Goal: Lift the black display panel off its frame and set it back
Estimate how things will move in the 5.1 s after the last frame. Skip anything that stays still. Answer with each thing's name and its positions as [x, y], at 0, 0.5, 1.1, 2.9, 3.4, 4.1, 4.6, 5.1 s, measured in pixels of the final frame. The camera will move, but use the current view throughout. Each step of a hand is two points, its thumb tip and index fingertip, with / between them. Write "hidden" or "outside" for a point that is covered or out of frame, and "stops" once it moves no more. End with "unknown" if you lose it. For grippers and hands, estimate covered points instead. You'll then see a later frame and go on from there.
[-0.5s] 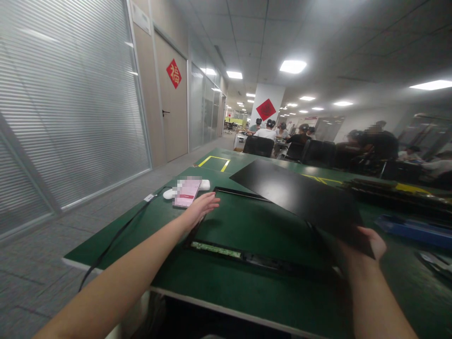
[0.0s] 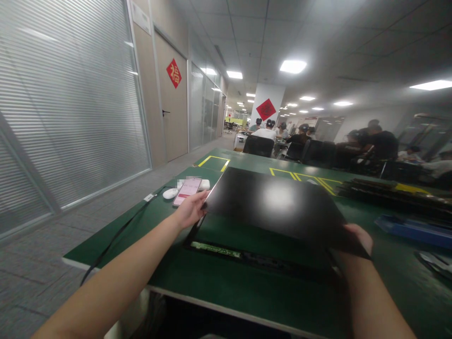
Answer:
black display panel: [277, 204] [253, 203] [250, 207] [256, 215] [255, 214] [255, 217] stops
left hand: [208, 192]/[217, 191] [200, 190]/[205, 183] [202, 199]/[210, 187] [214, 210]/[214, 195] [212, 211]/[212, 195] [212, 211]/[213, 196] stops

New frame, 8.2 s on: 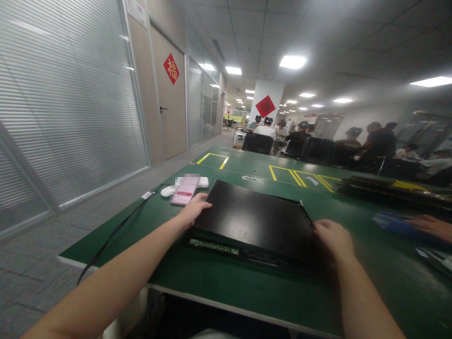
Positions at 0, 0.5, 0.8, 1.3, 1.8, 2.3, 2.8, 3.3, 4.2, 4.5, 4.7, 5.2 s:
left hand: [213, 206]/[211, 197] [211, 207]/[211, 197] [212, 205]/[211, 196] [211, 204]/[210, 199] [209, 210]/[210, 206] [210, 209]/[211, 207] [210, 210]/[210, 207] [210, 210]/[210, 207] [215, 220]/[216, 200] [210, 241]/[223, 219] [207, 241]/[222, 221] [206, 239]/[223, 224]

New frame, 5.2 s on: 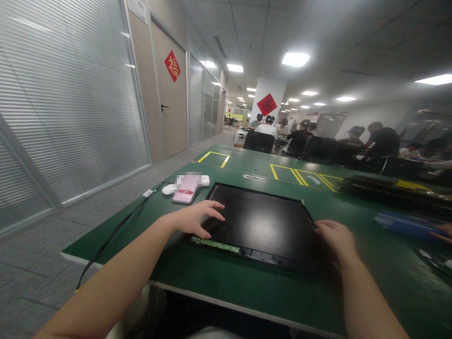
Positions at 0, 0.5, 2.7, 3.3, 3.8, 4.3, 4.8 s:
left hand: [207, 238]/[224, 222] [208, 236]/[224, 220] [207, 203]/[214, 193] [217, 204]/[212, 193] [217, 207]/[217, 194] stops

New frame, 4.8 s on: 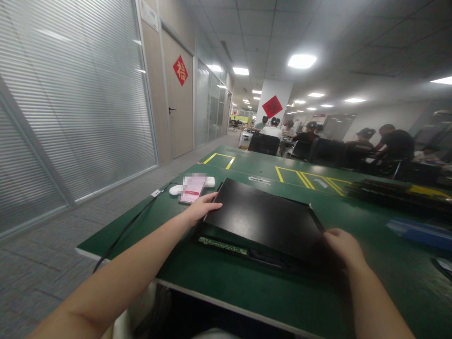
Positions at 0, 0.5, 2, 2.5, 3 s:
black display panel: [263, 217] [263, 215] [277, 209] [306, 203] [336, 214]
left hand: [224, 206]/[224, 194] [225, 205]/[225, 193] [218, 196]/[223, 186] [219, 207]/[223, 200] [220, 215]/[223, 207]
right hand: [324, 234]/[324, 235] [324, 234]/[323, 235] [339, 220]/[335, 223] [358, 226]/[358, 220] [376, 235]/[386, 237]

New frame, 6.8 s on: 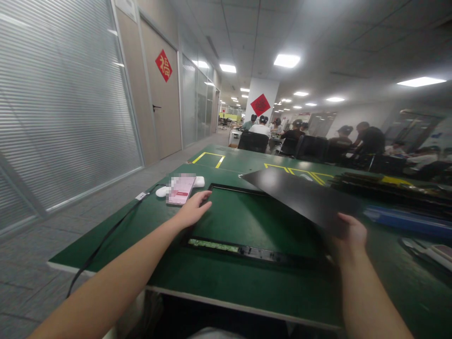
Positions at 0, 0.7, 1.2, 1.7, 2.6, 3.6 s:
black display panel: [300, 196] [263, 206] [247, 204] [244, 204] [248, 209] [249, 212]
left hand: [212, 203]/[213, 195] [208, 195]/[213, 188] [201, 191]/[204, 184] [202, 191]/[203, 188] [208, 196]/[204, 192] [210, 198]/[206, 195]
right hand: [337, 215]/[338, 212] [323, 216]/[322, 215] [310, 217]/[303, 215] [313, 217]/[309, 211] unknown

